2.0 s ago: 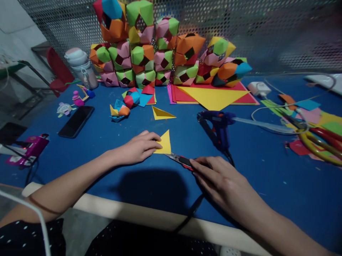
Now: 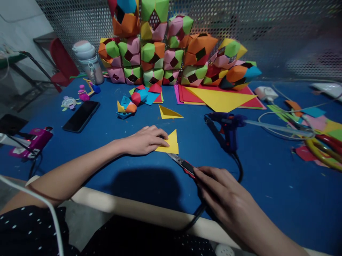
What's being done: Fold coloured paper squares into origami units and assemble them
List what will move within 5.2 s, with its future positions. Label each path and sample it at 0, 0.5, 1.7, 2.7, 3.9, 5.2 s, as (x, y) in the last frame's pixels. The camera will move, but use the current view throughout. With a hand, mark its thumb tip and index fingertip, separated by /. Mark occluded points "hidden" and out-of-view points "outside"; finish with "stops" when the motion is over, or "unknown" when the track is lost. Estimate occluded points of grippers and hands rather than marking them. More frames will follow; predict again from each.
yellow origami paper square: (171, 144) (170, 146) (171, 146) (167, 139) (176, 157) (170, 141)
red and black utility knife: (190, 170) (184, 169) (180, 169) (201, 163) (217, 150) (217, 150)
left hand: (161, 145)/(170, 149) (159, 146)/(169, 151) (160, 146)/(169, 151) (160, 145)/(170, 141) (163, 148)/(169, 135) (163, 135)/(162, 135)
right hand: (202, 186)/(191, 170) (199, 189)/(187, 172) (190, 185)/(179, 169) (212, 178)/(200, 163) (186, 153)/(182, 155) outside

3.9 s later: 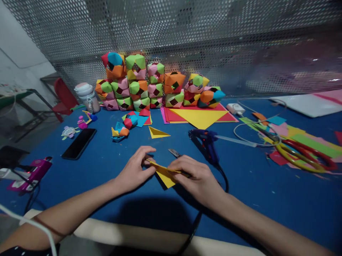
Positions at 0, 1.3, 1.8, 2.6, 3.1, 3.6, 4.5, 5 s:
yellow origami paper square: (166, 175) (161, 161) (162, 160) (161, 162) (153, 146) (155, 156) (156, 164) (162, 165)
red and black utility knife: (177, 155) (177, 155) (177, 155) (179, 152) (180, 151) (196, 161) stops
yellow paper offcut: hidden outside outside (269, 129) hidden hidden hidden hidden
left hand: (154, 168)/(158, 155) (154, 155)/(154, 155) (154, 155)/(154, 155) (154, 159)/(154, 156) (148, 154)/(143, 151) (155, 167)/(152, 153) (151, 161)/(147, 156) (155, 164)/(155, 162)
right hand: (172, 171)/(169, 173) outside unknown

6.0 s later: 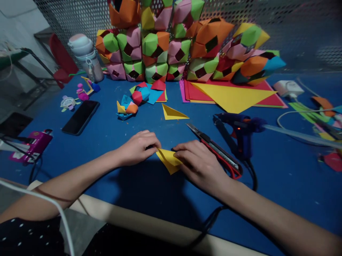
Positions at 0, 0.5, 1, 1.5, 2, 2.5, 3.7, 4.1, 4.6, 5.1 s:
yellow origami paper square: (170, 160) (167, 160) (167, 160) (167, 161) (167, 161) (175, 161) (171, 159) (171, 161) (172, 161) (169, 148)
left hand: (158, 148)/(160, 152) (156, 148)/(159, 153) (154, 148)/(159, 152) (154, 149)/(160, 152) (153, 148)/(159, 152) (168, 161)/(173, 164) (171, 168)/(170, 165) (168, 168)/(165, 159) (166, 156)/(162, 149) (168, 157)/(171, 141)
right hand: (181, 159)/(175, 159) (180, 166)/(173, 164) (179, 170)/(172, 166) (179, 171)/(172, 168) (179, 173)/(174, 171) (178, 174)/(177, 180) (189, 173)/(174, 171) (193, 168)/(180, 159) (209, 165)/(204, 168) (187, 154)/(181, 144)

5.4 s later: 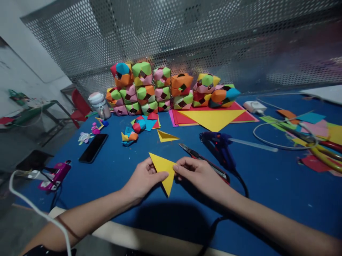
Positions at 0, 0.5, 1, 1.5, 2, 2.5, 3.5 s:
yellow origami paper square: (164, 171) (168, 172) (160, 162) (155, 156) (163, 159) (164, 161) (162, 163)
left hand: (171, 172)/(167, 163) (160, 158)/(165, 167) (163, 160)/(165, 162) (154, 154)/(156, 155) (157, 156)/(157, 157) (162, 163)/(159, 162) (163, 165)/(159, 164)
right hand: (173, 167)/(175, 176) (168, 172)/(171, 179) (168, 175)/(174, 184) (175, 169)/(177, 178) (176, 169)/(177, 176) (178, 162)/(181, 171) (197, 172)/(192, 175)

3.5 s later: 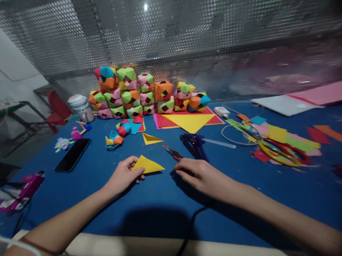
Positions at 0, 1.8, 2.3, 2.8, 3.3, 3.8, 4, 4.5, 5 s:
yellow origami paper square: (146, 166) (152, 171) (138, 158) (139, 156) (153, 173) (155, 173) stops
scissors with yellow and red handles: (268, 147) hidden hidden (266, 156) stops
left hand: (147, 168)/(144, 167) (150, 174)/(147, 170) (139, 163)/(138, 152) (134, 152)/(138, 159) (151, 178)/(152, 166) (150, 177)/(150, 163) (149, 174)/(149, 161) (151, 170)/(150, 167) (151, 167)/(150, 166)

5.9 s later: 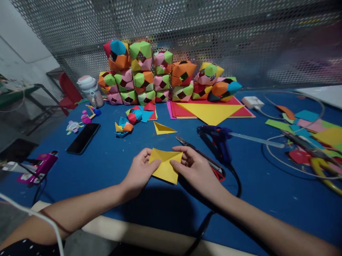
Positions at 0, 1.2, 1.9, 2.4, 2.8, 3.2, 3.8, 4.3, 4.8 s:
yellow origami paper square: (166, 165) (167, 161) (164, 167) (164, 173) (164, 171) (168, 170) (166, 167) (169, 173) (170, 177)
left hand: (164, 159)/(159, 156) (163, 163)/(160, 161) (152, 163)/(156, 161) (155, 167)/(162, 166) (156, 165)/(161, 161) (166, 165)/(163, 161) (162, 161)/(162, 157) (168, 164)/(168, 160) (172, 167)/(170, 169)
right hand: (171, 160)/(172, 151) (172, 160)/(172, 146) (173, 165)/(166, 157) (172, 168)/(164, 165) (176, 166)/(170, 160) (174, 163)/(170, 151) (173, 159)/(174, 150) (172, 161)/(175, 160) (172, 162)/(170, 166)

